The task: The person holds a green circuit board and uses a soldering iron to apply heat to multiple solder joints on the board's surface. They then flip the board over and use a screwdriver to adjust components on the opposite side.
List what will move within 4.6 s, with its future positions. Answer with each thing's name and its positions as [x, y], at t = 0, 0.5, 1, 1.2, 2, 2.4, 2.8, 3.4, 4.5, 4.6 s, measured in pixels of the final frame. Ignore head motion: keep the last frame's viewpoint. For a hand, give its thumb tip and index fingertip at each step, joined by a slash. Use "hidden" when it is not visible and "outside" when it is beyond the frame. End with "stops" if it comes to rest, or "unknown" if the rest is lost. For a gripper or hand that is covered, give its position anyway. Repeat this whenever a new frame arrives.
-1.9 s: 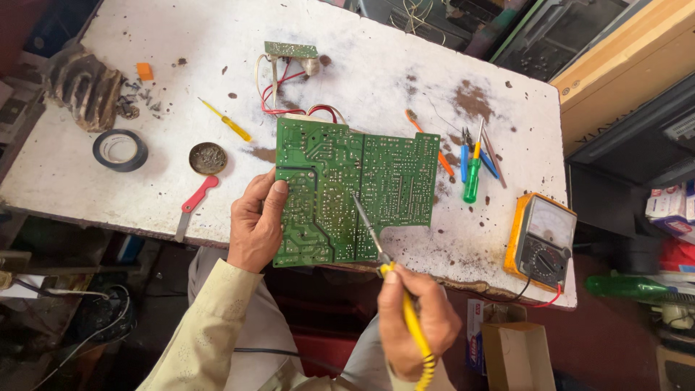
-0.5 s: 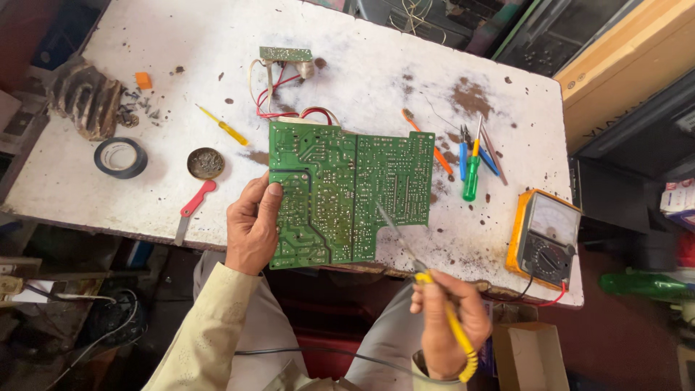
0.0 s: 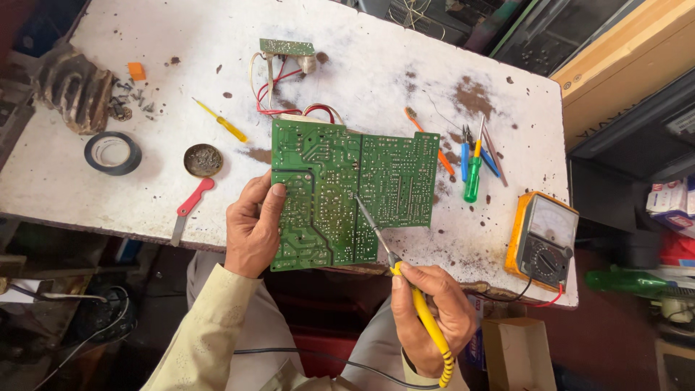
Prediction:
large green circuit board: [347, 193] [352, 194] [351, 193] [350, 194] [333, 192] [353, 185] [370, 169] [370, 179] [355, 188] [355, 187]
yellow soldering iron: [400, 270] [398, 269] [401, 268] [399, 268] [483, 314] [456, 291] [275, 170] [274, 164] [403, 262] [400, 261]
left hand: [280, 189]/[286, 166] [285, 189]/[289, 166] [283, 189]/[289, 165] [282, 189]/[288, 165] [269, 185]/[277, 163] [280, 178]/[289, 174] [298, 180]/[304, 167] [300, 179]/[307, 172] [286, 184]/[290, 159] [286, 183]/[290, 159]
right hand: [400, 279]/[405, 267] [397, 276]/[403, 264] [401, 275]/[407, 263] [403, 277]/[410, 266] [504, 316]/[490, 307] [483, 287]/[461, 277] [270, 167]/[273, 158] [267, 160]/[272, 156] [405, 268]/[410, 257] [402, 266]/[407, 255]

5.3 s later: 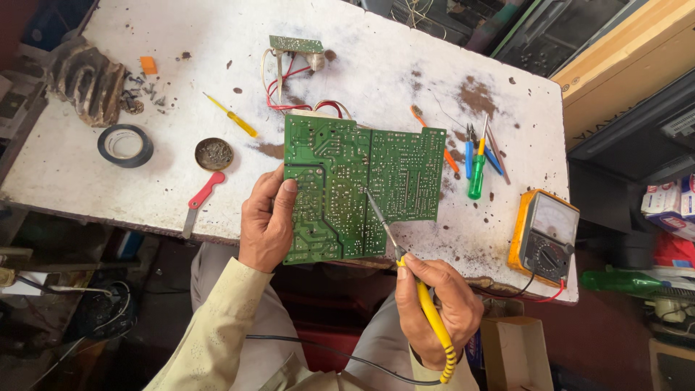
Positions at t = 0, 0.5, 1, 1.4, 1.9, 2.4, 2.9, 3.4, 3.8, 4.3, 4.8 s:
large green circuit board: [359, 189] [359, 190] [357, 189] [355, 189] [338, 190] [347, 189] [355, 193] stops
yellow soldering iron: [404, 263] [404, 262] [407, 263] [417, 269] [480, 314] [439, 291] [403, 270] [397, 272] [398, 271] [400, 269] [453, 294]
left hand: [291, 184]/[296, 161] [291, 185]/[295, 162] [290, 184]/[294, 161] [287, 184]/[292, 163] [275, 183]/[281, 162] [278, 183]/[285, 166] [287, 186]/[294, 165] stops
right hand: [405, 267]/[411, 255] [407, 268]/[413, 256] [411, 268]/[416, 258] [429, 275]/[430, 265] [493, 314]/[484, 301] [449, 296]/[451, 282] [400, 277]/[408, 262] [394, 277]/[401, 262] [395, 277]/[404, 262] [400, 273]/[407, 260] [466, 300]/[465, 294]

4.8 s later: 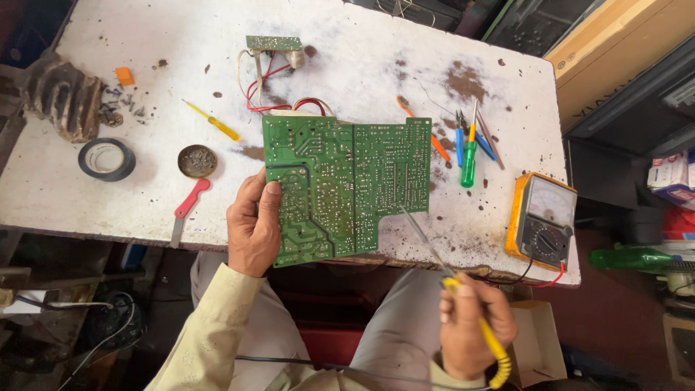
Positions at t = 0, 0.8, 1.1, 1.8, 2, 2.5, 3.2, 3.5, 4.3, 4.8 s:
yellow soldering iron: [452, 283] [395, 265] [391, 266] [388, 266] [385, 267] [391, 268] [463, 282] [407, 262] [383, 268] [399, 264]
right hand: [466, 289]/[465, 282] [393, 272]/[401, 259] [389, 272]/[396, 256] [386, 271]/[393, 255] [382, 272]/[387, 257] [388, 275]/[396, 262] [481, 283]/[465, 278] [407, 270]/[413, 256] [378, 277]/[384, 262] [401, 270]/[407, 258]

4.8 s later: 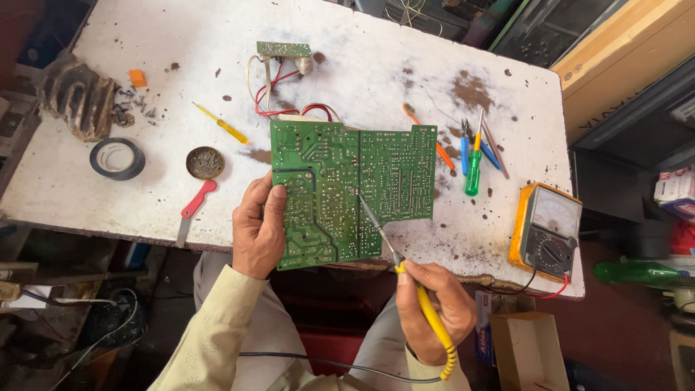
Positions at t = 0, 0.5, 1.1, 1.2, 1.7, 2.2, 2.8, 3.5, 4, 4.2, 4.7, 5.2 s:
yellow soldering iron: [403, 269] [423, 256] [425, 250] [425, 250] [425, 249] [424, 249] [421, 252] [419, 251] [414, 257] [406, 261] [484, 302] [410, 273]
right hand: [405, 276]/[411, 264] [439, 254]/[430, 251] [436, 243]/[428, 254] [437, 243]/[428, 254] [437, 243]/[426, 249] [438, 244]/[424, 244] [438, 250]/[427, 246] [436, 248]/[426, 247] [426, 255]/[421, 251] [416, 267]/[416, 258] [502, 301]/[487, 296] [412, 282]/[420, 270]

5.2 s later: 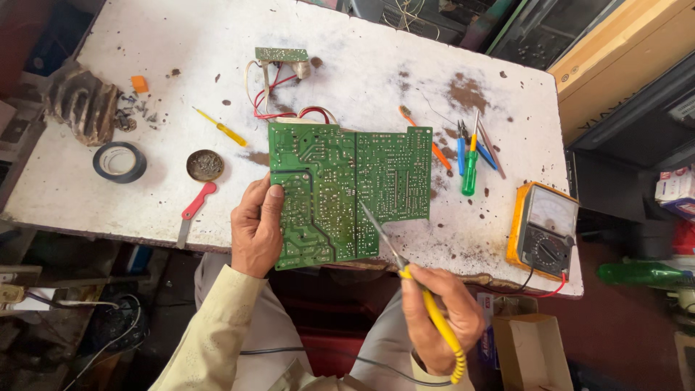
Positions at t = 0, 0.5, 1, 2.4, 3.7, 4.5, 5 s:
yellow soldering iron: [408, 274] [399, 268] [385, 272] [387, 269] [422, 253] [422, 250] [430, 253]
right hand: [410, 283]/[418, 270] [403, 274]/[409, 261] [381, 277]/[391, 263] [387, 274]/[395, 259] [438, 251]/[429, 250] [436, 246]/[425, 251] [448, 252]/[436, 251]

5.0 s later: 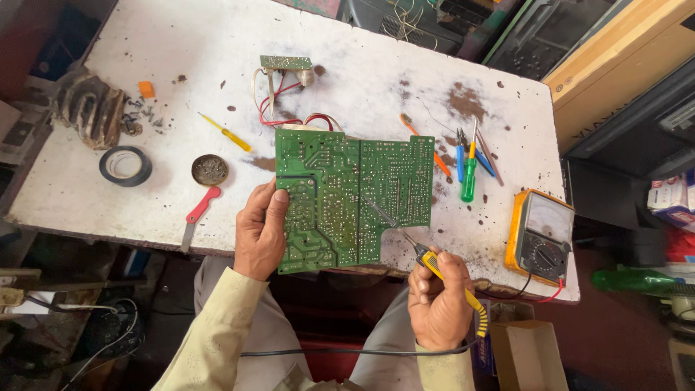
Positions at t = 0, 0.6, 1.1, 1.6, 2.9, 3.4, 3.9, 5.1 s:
yellow soldering iron: [429, 258] [421, 258] [416, 262] [463, 298] [422, 271] [409, 273] [388, 282] [390, 270]
right hand: [447, 258]/[435, 257] [437, 256]/[427, 254] [430, 258]/[425, 258] [483, 300]/[468, 295] [435, 276]/[431, 266] [413, 283]/[419, 270] [381, 286]/[389, 273] [389, 277]/[399, 266]

